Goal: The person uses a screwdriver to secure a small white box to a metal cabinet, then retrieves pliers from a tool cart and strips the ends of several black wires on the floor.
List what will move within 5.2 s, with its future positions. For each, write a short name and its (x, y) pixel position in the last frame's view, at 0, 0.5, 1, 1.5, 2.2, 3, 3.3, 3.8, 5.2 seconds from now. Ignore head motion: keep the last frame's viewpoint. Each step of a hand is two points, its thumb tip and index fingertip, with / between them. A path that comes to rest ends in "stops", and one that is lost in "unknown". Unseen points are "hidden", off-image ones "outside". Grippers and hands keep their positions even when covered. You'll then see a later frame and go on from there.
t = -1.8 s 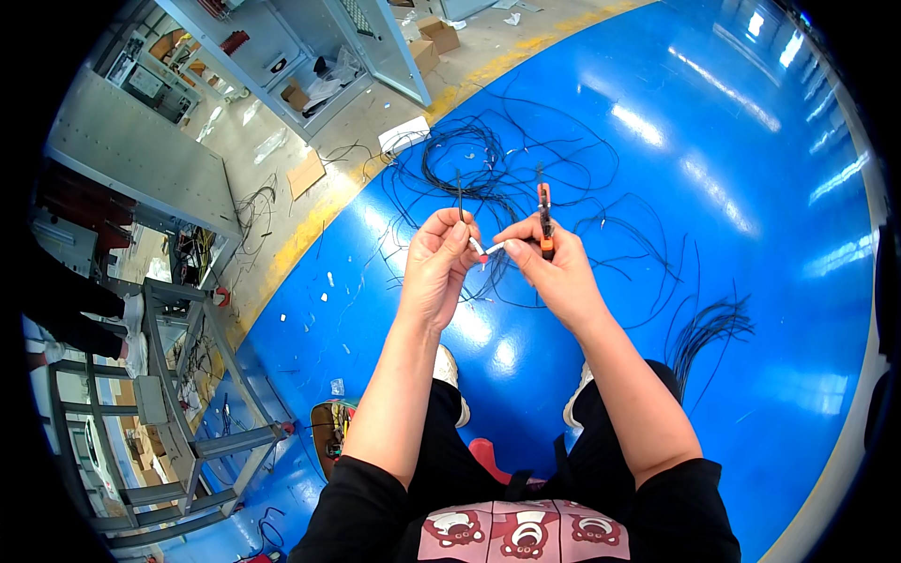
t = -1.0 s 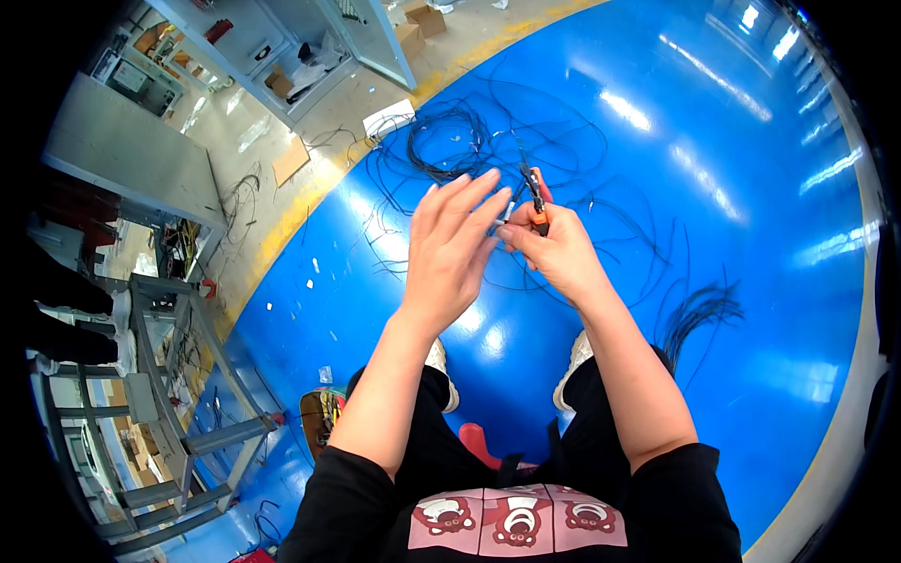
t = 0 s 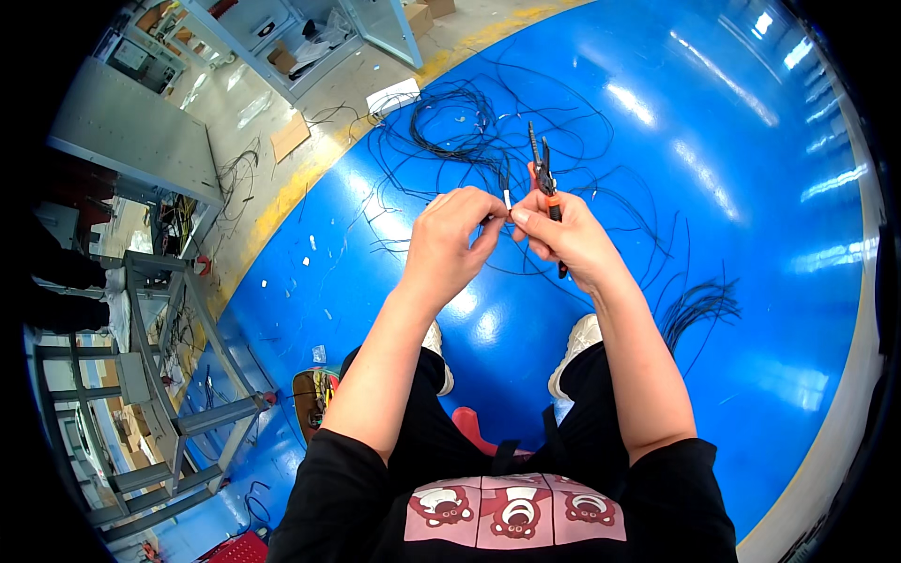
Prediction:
orange-handled wire stripper: (548, 190) (551, 196) (558, 193) (577, 188) (524, 208) (564, 202) (517, 229) (511, 240) (538, 235)
short black wire with red terminal: hidden hidden hidden hidden (448, 213) (422, 207) (426, 214) (442, 224) (454, 236)
white marker sleeve: (507, 200) (520, 208) (524, 203) (545, 197) (491, 207) (466, 201) (471, 214) (488, 231) hidden
long black wire: (504, 267) (497, 224) (483, 218) (480, 225) (487, 255) (474, 255) (477, 257) (496, 270) hidden
left hand: (501, 220)/(501, 214) (478, 227)/(472, 220) (441, 218)/(436, 211) (409, 209)/(404, 202) (489, 207)/(488, 212) (463, 201)/(467, 211) (470, 214)/(472, 224) (484, 231)/(478, 242) (495, 226)/(499, 245)
right hand: (515, 215)/(521, 223) (518, 218)/(529, 230) (524, 216)/(529, 227) (546, 206)/(549, 219) (491, 217)/(498, 231) (544, 221)/(526, 180) (516, 252)/(505, 235) (521, 260)/(508, 247) (500, 248)/(509, 244)

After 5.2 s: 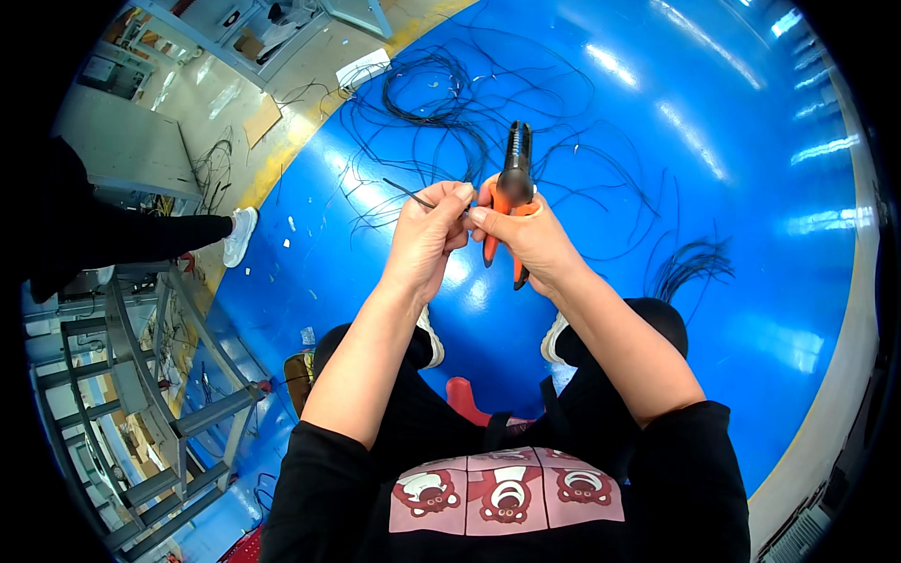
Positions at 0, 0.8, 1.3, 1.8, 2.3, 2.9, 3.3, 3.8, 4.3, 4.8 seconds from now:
orange-handled wire stripper: (514, 194) (528, 194) (477, 242) (481, 288) (518, 249) (587, 161) (585, 170) (559, 269) (486, 307) (481, 296)
short black wire with red terminal: (422, 201) (440, 209) (425, 267) hidden hidden (437, 305) stops
white marker sleeve: hidden hidden hidden hidden hidden hidden hidden (337, 202) (337, 223) (355, 199)
white marker sleeve: hidden (490, 191) hidden hidden hidden hidden hidden (347, 194) (348, 215) (368, 190)
left hand: (467, 187)/(473, 207) (486, 195)/(494, 206) (316, 169)/(325, 185) (241, 198)/(256, 210) (269, 196)/(274, 178) (326, 193)/(328, 182) (334, 190)/(333, 176) (318, 187)/(344, 156) (309, 212)/(338, 173) (329, 184)/(363, 158)
right hand: (473, 210)/(483, 205) (489, 209)/(495, 199) (461, 278)/(471, 265) (469, 305)/(477, 300) (512, 254)/(516, 255) (579, 159)/(579, 158) (577, 166)/(579, 163) (554, 261)/(554, 260) (489, 319)/(501, 297) (487, 310)/(486, 288)

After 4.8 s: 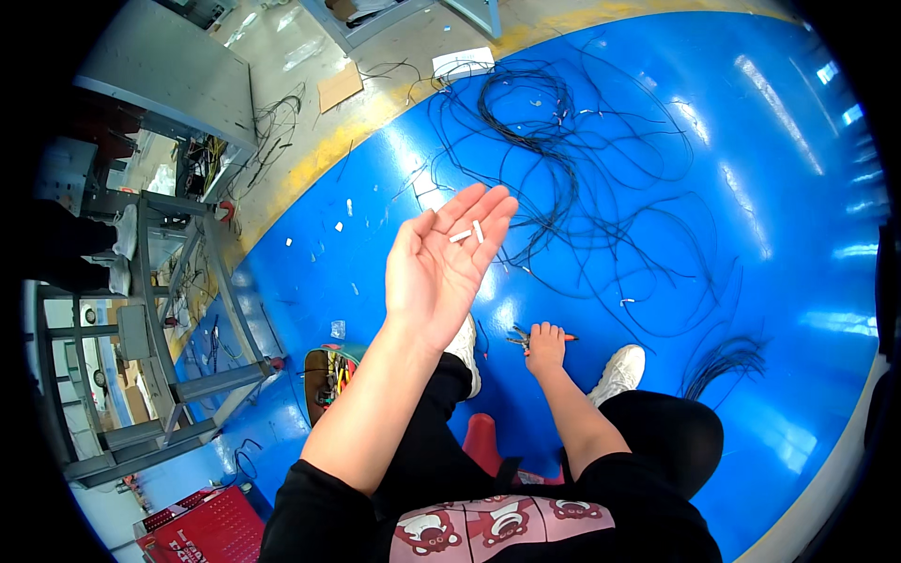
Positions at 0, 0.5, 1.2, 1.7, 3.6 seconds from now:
orange-handled wire stripper: (532, 341) (557, 323) (542, 330) stops
bunch of straight black wires: (721, 362) (721, 362) (721, 362) (721, 362) (747, 497)
left hand: (434, 210)/(480, 187) (485, 214)/(488, 181) (504, 204)/(518, 203) (512, 218)/(521, 219) (737, 493)/(726, 493)
right hand: (531, 354)/(537, 332) (534, 326)/(536, 319) (690, 441)/(688, 443) (630, 455)/(639, 455) (736, 509)/(724, 513)

